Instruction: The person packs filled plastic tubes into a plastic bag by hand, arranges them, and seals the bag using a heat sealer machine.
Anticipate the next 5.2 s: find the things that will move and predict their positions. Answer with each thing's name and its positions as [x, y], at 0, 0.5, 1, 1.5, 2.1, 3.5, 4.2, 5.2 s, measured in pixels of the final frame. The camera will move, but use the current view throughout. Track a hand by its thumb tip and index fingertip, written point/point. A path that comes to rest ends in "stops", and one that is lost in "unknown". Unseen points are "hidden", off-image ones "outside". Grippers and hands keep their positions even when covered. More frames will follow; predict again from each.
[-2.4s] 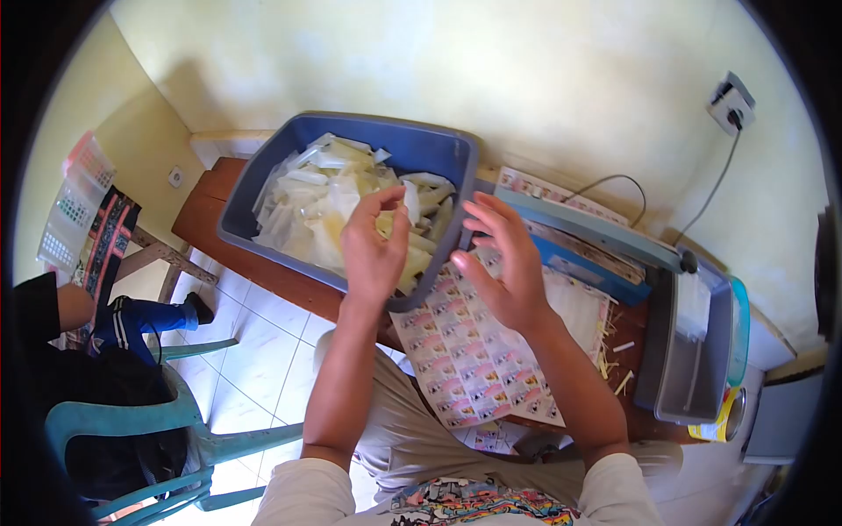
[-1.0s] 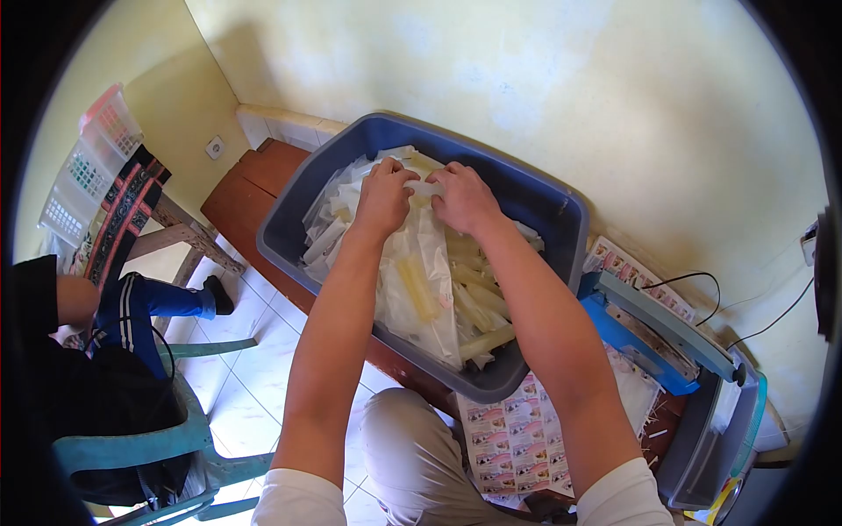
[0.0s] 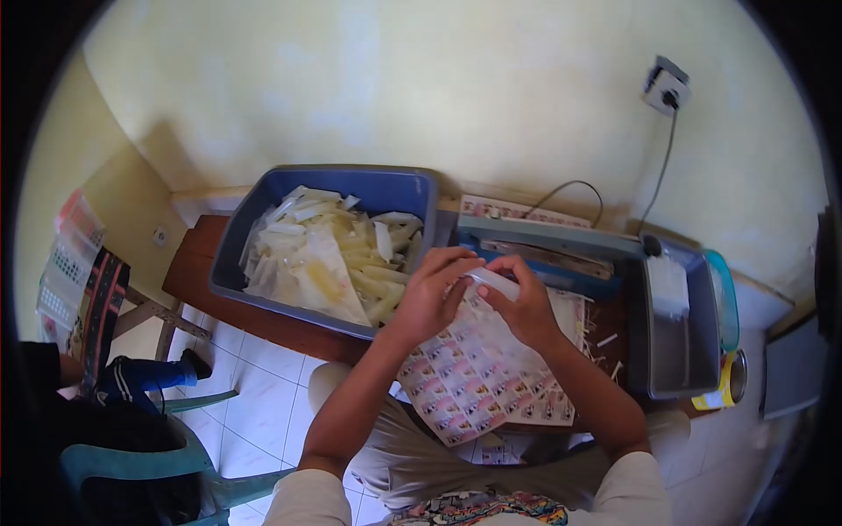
clear plastic bag: [560, 320] [560, 320] [543, 323] [534, 321] [536, 317] [532, 317] [554, 311] [554, 311]
bunch of filled white plastic tubes: [492, 281] [553, 350] [545, 348] [525, 353] hidden hidden hidden hidden
left hand: [465, 283]/[479, 260] [524, 359]/[534, 319] [530, 348]/[534, 340] [510, 349]/[518, 335] [518, 344]/[519, 326] [511, 322]/[515, 311] [323, 246]/[325, 233] [280, 247]/[282, 227]
right hand: [478, 289]/[489, 270] [552, 356]/[560, 342] [540, 354]/[550, 339] [519, 371]/[528, 344] [522, 360]/[530, 329] [532, 356]/[538, 322] [383, 263]/[384, 236] [296, 233]/[295, 221]

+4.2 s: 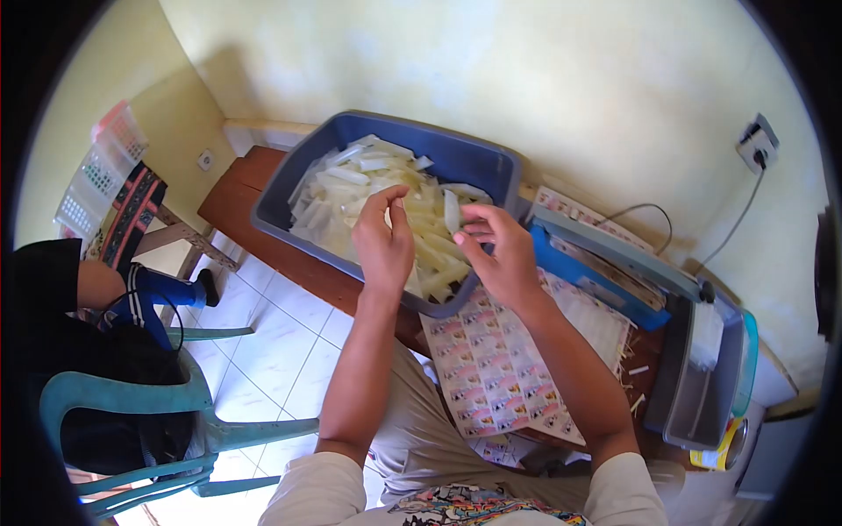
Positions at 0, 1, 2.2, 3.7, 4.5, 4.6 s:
bunch of filled white plastic tubes: hidden [355, 178] [550, 312] [565, 366] [569, 358] hidden
left hand: [397, 203]/[402, 190] [338, 193]/[344, 173] [525, 313]/[540, 285] [558, 360]/[573, 344] [547, 363]/[564, 342] [548, 360]/[562, 340]
right hand: [460, 237]/[468, 209] [358, 183]/[359, 170] [544, 320]/[550, 294] [560, 381]/[576, 362] [569, 373]/[579, 361] [575, 373]/[586, 361]

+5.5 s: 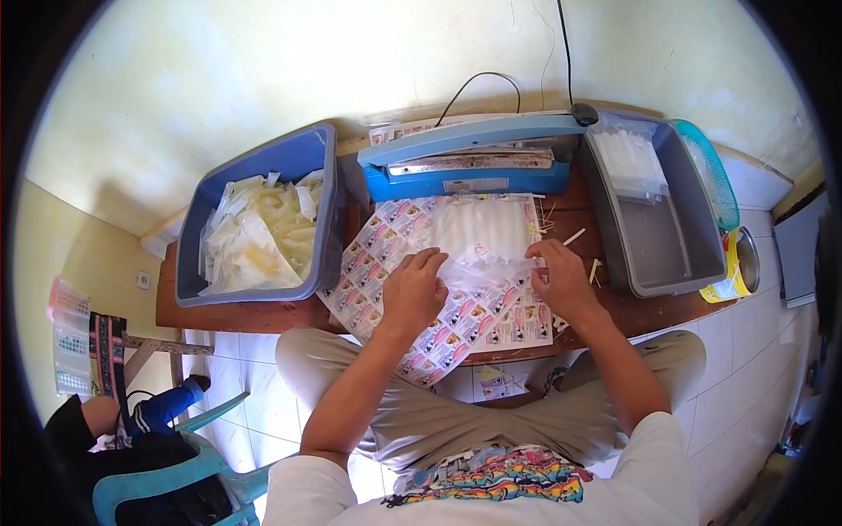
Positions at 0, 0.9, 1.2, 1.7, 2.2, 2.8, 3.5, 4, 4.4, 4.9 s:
clear plastic bag: [483, 238] [487, 249] [487, 249] [485, 249] [486, 237] [490, 202] [492, 186] [490, 185] stops
left hand: [437, 282]/[443, 255] [441, 289]/[447, 266] [438, 301]/[444, 283] [436, 302]/[450, 282] [433, 261]/[437, 253] [432, 170]/[430, 166] [436, 160]/[438, 155] [437, 187]/[428, 157] [448, 196]/[447, 162] [441, 193]/[431, 162]
right hand: [531, 273]/[531, 257] [547, 279]/[540, 259] [542, 291]/[537, 274] [542, 283]/[543, 276] [547, 244]/[553, 239] [555, 163]/[559, 165] [554, 147]/[554, 146] [549, 169]/[549, 157] [532, 191]/[520, 158] [537, 194]/[526, 153]

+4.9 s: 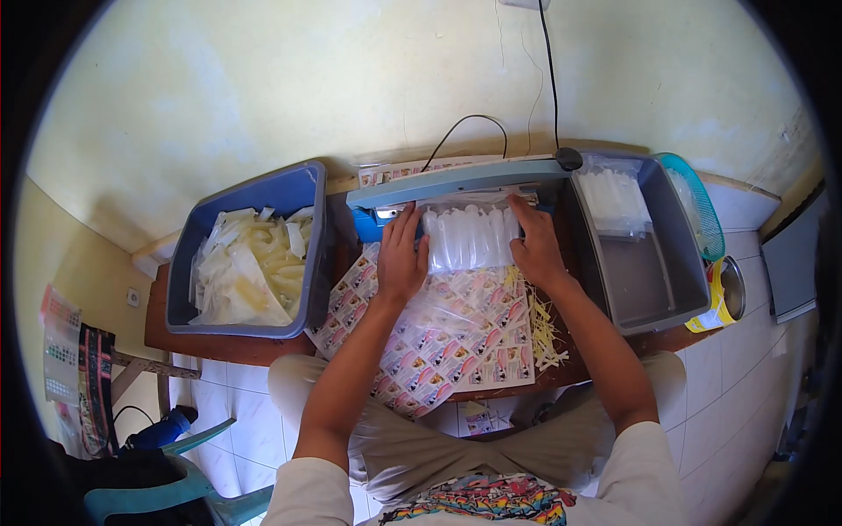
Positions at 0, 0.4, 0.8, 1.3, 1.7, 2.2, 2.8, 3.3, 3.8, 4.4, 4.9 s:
left hand: [427, 237]/[418, 207] [436, 236]/[431, 205] [435, 238]/[429, 210] [437, 240]/[441, 215] [443, 246]/[443, 214] [447, 247]/[445, 216] [452, 244]/[439, 204] [454, 250]/[434, 206] [453, 246]/[422, 202] [515, 238]/[505, 199] [528, 240]/[516, 201]
right hand: [520, 239]/[511, 198] [515, 238]/[515, 198] [510, 244]/[516, 199] [509, 244]/[515, 200] [523, 227]/[522, 195] [564, 172]/[566, 143] [571, 149]/[569, 122] [572, 151]/[571, 125] unknown

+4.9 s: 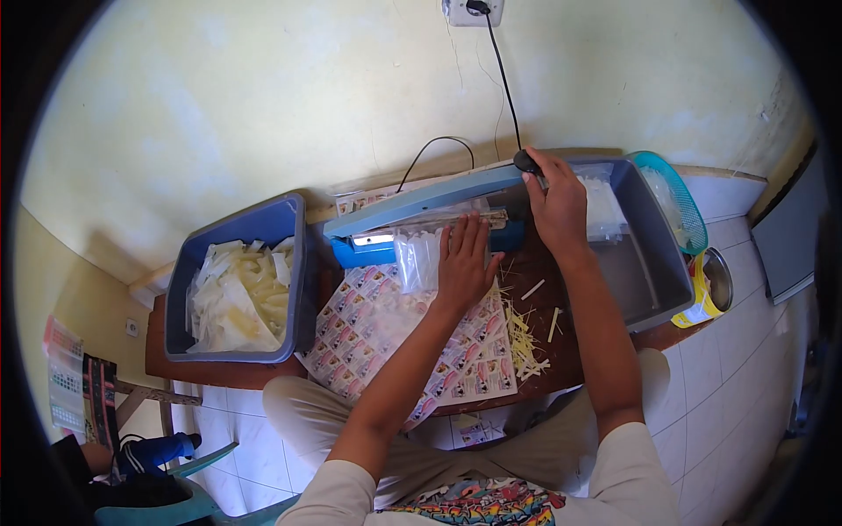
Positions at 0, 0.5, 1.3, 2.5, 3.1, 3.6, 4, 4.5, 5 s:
clear plastic bag: [435, 254] [449, 254] [445, 258] [443, 257] [442, 257] [442, 256] [441, 258] [444, 259] [449, 298]
left hand: [499, 255]/[484, 219] [441, 283]/[431, 247] [425, 291]/[426, 253] [397, 291]/[407, 253] [407, 286]/[409, 255] [408, 283]/[408, 254] [411, 279]/[402, 255] [415, 271]/[400, 253] [417, 312]/[407, 293]
right hand: [526, 175]/[529, 150] [518, 187]/[531, 158] [518, 214]/[529, 182] [526, 235]/[531, 188] [524, 233]/[531, 188] [514, 217]/[513, 181] [484, 248]/[491, 234] [472, 259]/[485, 251] [478, 301]/[486, 287]

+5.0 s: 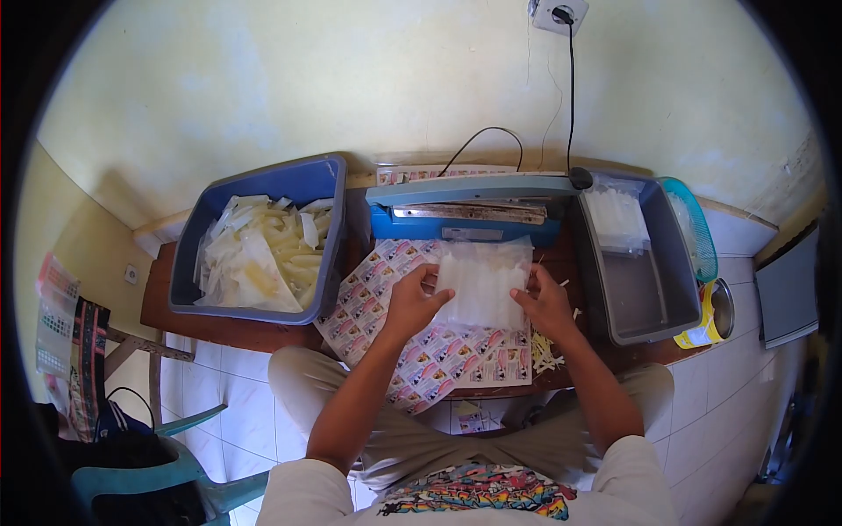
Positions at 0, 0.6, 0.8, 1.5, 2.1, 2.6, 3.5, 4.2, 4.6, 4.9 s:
clear plastic bag: [483, 283] [486, 301] [483, 297] [481, 299] [482, 306] [482, 286] [489, 321] stops
left hand: [450, 292]/[441, 272] [458, 302]/[444, 267] [481, 312]/[471, 276] [447, 287]/[436, 257] [446, 284]/[444, 277] [444, 277]/[439, 272] [461, 366]/[464, 344] [473, 330]/[474, 313] [477, 332]/[464, 317] [487, 331]/[488, 296]
right hand: [512, 289]/[519, 277] [516, 300]/[526, 270] [487, 315]/[492, 281] [508, 288]/[512, 269] [512, 283]/[513, 276] [520, 276]/[524, 271] [526, 336]/[522, 330] [513, 329]/[523, 313] [511, 306]/[520, 289] [503, 333]/[506, 306]

